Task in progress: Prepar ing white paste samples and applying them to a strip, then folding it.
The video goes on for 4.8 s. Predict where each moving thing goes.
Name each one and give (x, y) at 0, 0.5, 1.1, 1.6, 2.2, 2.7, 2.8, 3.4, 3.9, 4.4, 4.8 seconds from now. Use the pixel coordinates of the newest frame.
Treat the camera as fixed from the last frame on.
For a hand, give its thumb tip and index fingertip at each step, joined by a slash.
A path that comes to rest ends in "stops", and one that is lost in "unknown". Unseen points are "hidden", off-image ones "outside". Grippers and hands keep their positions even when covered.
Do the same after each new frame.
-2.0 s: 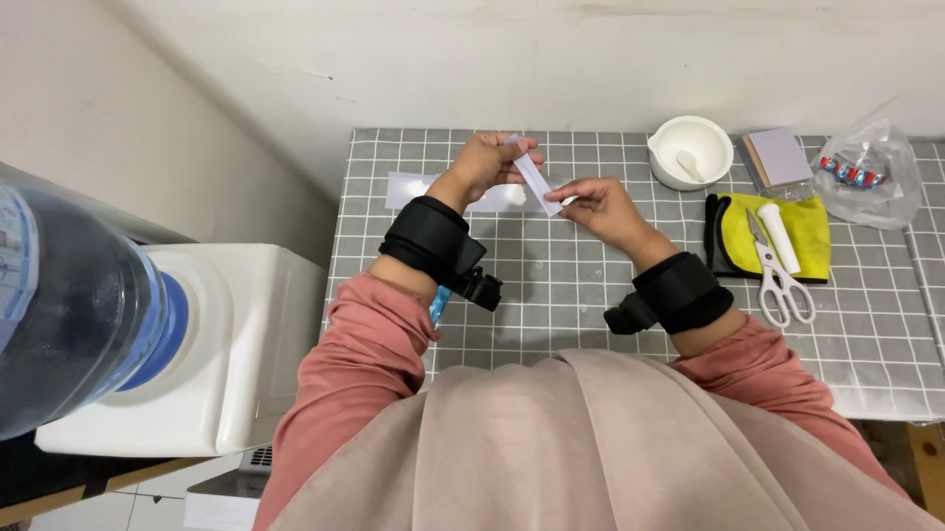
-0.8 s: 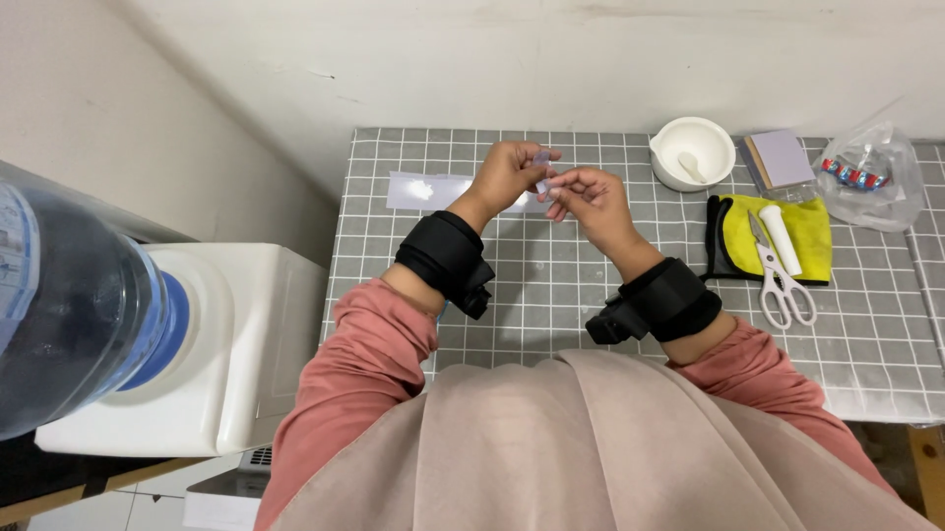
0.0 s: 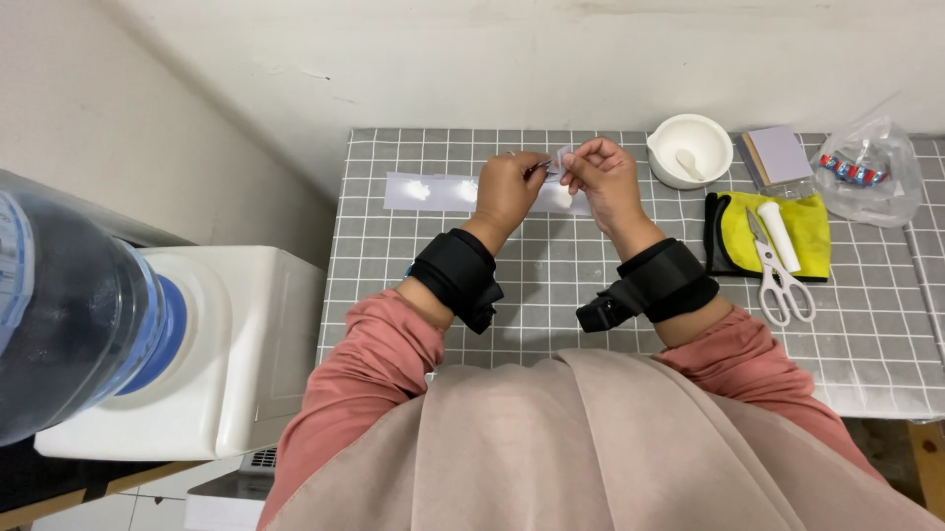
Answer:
folded lavender paper packet: (558, 164) (555, 164) (553, 165) (546, 148) (544, 149) (539, 158) (540, 160) (546, 177) (552, 170) stops
left hand: (545, 167)/(547, 158) (541, 167)/(541, 158) (545, 151)/(542, 153) (537, 134)/(534, 132) (534, 147)/(535, 138) (532, 155)/(535, 149) (533, 159)/(535, 154) (535, 171)/(540, 166) (539, 169)/(546, 159) (549, 171)/(552, 166) (550, 174)/(551, 167)
right hand: (569, 156)/(575, 154) (555, 169)/(560, 154) (564, 160)/(573, 148) (564, 146)/(571, 138) (558, 145)/(556, 137) (552, 159)/(547, 153) (553, 160)/(548, 155) (549, 179)/(552, 171) (558, 179)/(555, 166) (563, 177)/(563, 166) (564, 177)/(563, 168)

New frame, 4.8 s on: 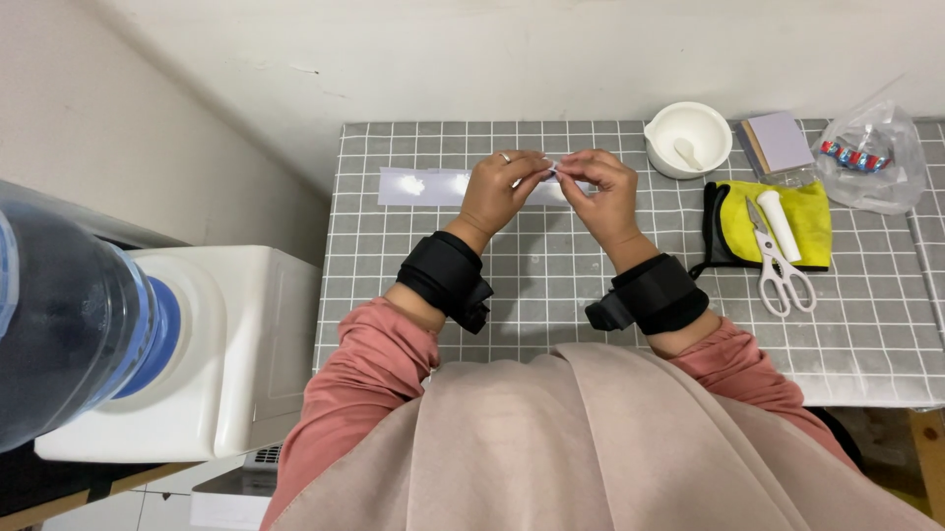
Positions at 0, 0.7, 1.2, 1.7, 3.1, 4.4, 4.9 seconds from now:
right hand: (560, 174)/(560, 165) (568, 166)/(577, 143) (566, 173)/(573, 153) (565, 175)/(569, 167) (560, 183)/(559, 167) (560, 173)/(554, 176) (557, 175)/(555, 178)

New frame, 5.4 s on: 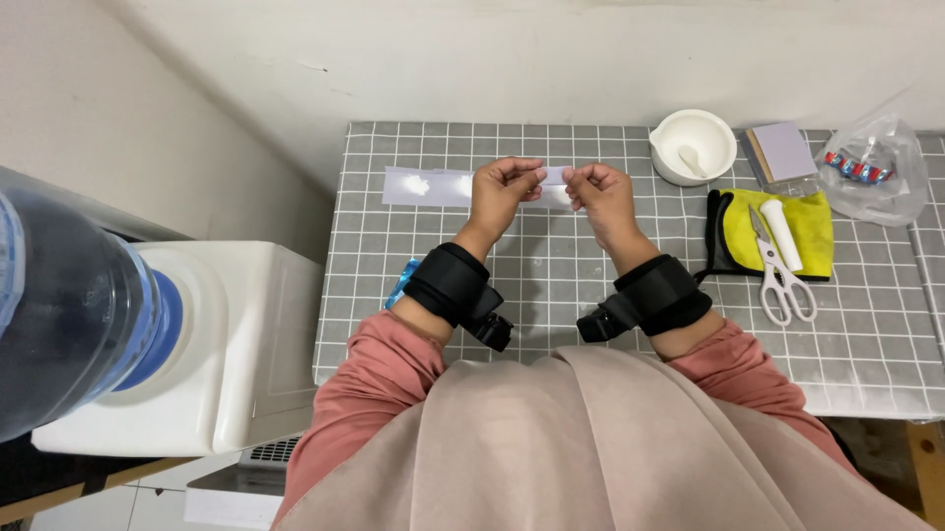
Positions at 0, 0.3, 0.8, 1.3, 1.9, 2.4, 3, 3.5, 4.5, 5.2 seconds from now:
folded lavender paper packet: (555, 176) (555, 176) (550, 180) (548, 190) (544, 205) (541, 201) (611, 177) (624, 167) hidden hidden
lavender paper with white sample: (561, 195) (561, 195) (561, 195) (561, 195) (561, 195) (561, 195) (561, 195) (561, 195) (561, 195) (581, 189)
left hand: (540, 173)/(543, 163) (538, 173)/(541, 164) (541, 185)/(543, 165) (537, 177)/(544, 169) (545, 185)/(547, 194) (544, 178)/(544, 186) (527, 191)/(525, 186) (535, 207)/(529, 204) (564, 241)/(569, 230) (566, 224)/(564, 227)
right hand: (567, 171)/(569, 181) (563, 180)/(563, 184) (560, 180)/(564, 185) (563, 200)/(555, 184) (553, 209)/(553, 199) (552, 215)/(551, 202) (619, 187)/(625, 181) (631, 178)/(634, 173) (608, 175)/(612, 168) (605, 175)/(607, 167)

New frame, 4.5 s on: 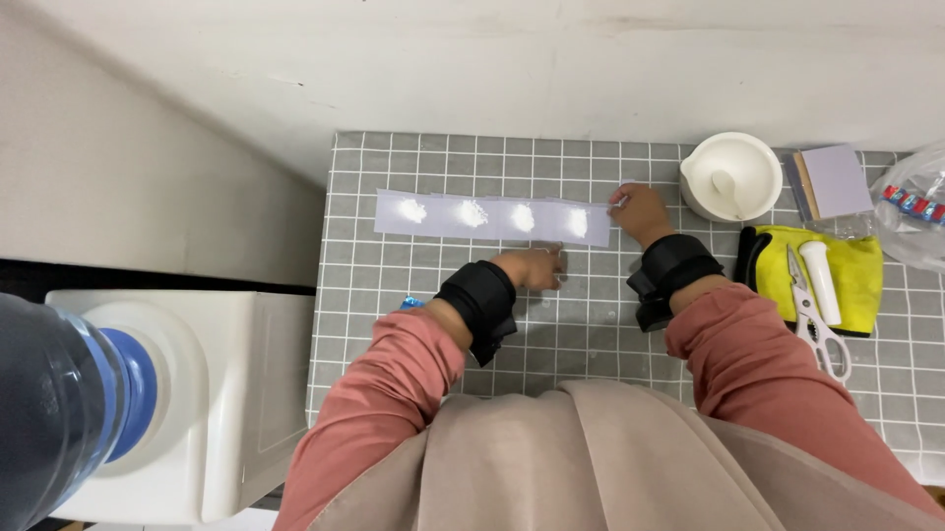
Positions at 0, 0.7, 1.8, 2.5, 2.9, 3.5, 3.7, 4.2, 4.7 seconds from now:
lavender paper with white sample: (577, 221) (580, 223) (577, 241) (545, 249) (548, 255) (540, 260) (544, 260) stops
left hand: (560, 286)/(566, 271) (562, 264)/(561, 263) (540, 235)/(548, 223) (514, 253)/(520, 230) (515, 259)/(522, 235) (517, 258)/(524, 237) (512, 258)/(521, 237) (516, 261)/(528, 239) (520, 263)/(529, 239)
right hand: (609, 211)/(614, 204) (606, 211)/(608, 201) (609, 234)/(612, 218) (574, 253)/(571, 240) (572, 258)/(569, 237) (560, 259)/(559, 239) (568, 261)/(564, 244) (571, 267)/(561, 247) (575, 270)/(556, 247)

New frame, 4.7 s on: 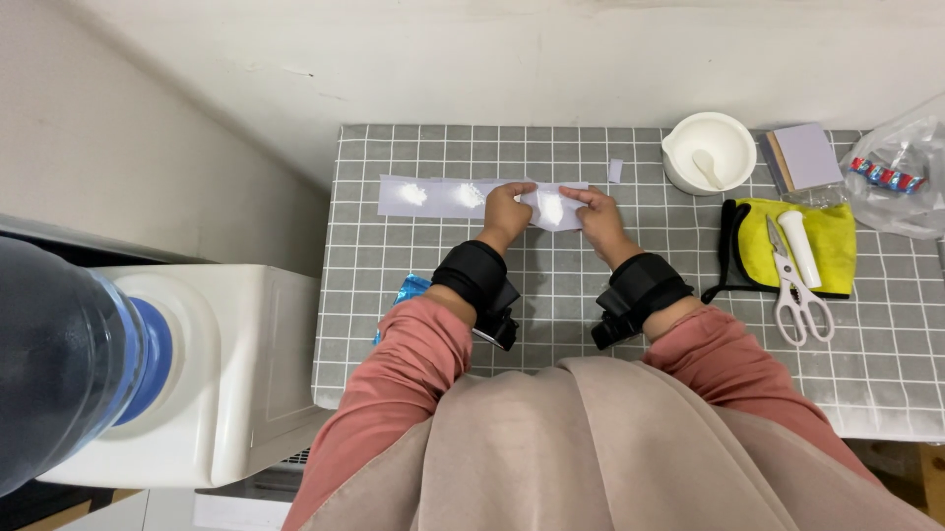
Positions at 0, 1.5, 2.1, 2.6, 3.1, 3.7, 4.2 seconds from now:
lavender paper with white sample: (552, 208) (557, 205) (557, 192) (552, 188) stops
left hand: (524, 209)/(533, 186) (525, 209)/(540, 184) (531, 206)/(533, 199) (523, 199)/(523, 196) (519, 183)/(513, 186) (522, 186)/(511, 160) (516, 180)/(514, 184)
right hand: (578, 213)/(559, 191) (581, 211)/(572, 188) (586, 202)/(574, 180) (590, 195)/(571, 184) (580, 180)/(581, 176) (581, 182)/(596, 168) (578, 184)/(580, 167)

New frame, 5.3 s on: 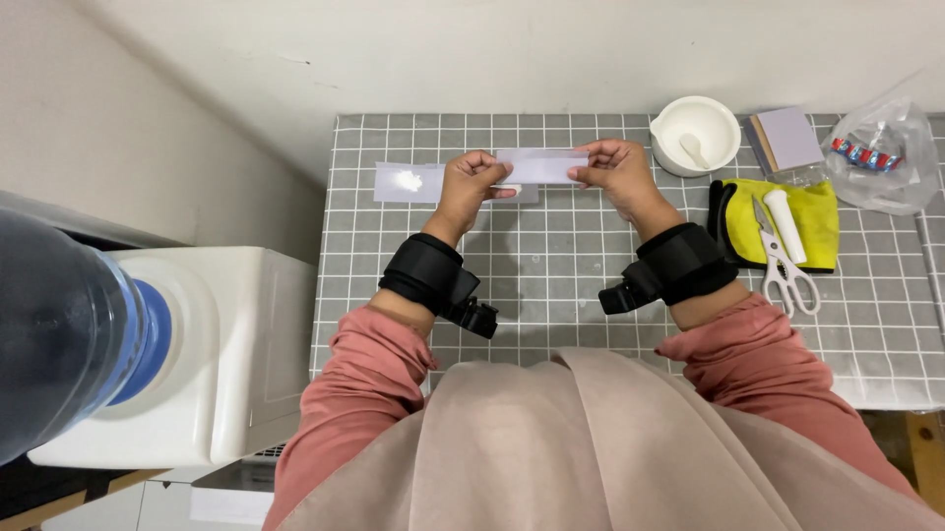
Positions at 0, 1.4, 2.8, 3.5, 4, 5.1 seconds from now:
lavender paper with white sample: (540, 167) (539, 177) (540, 172) (541, 180) (539, 185) (538, 189)
left hand: (506, 165)/(503, 170) (509, 169)/(515, 173) (500, 161)/(518, 165) (519, 176)/(528, 150) (524, 181)/(531, 170) (533, 182)/(533, 183)
right hand: (571, 171)/(571, 154) (580, 171)/(569, 168) (588, 157)/(565, 162) (566, 175)/(561, 168) (555, 180)/(554, 181) (544, 180)/(542, 185)

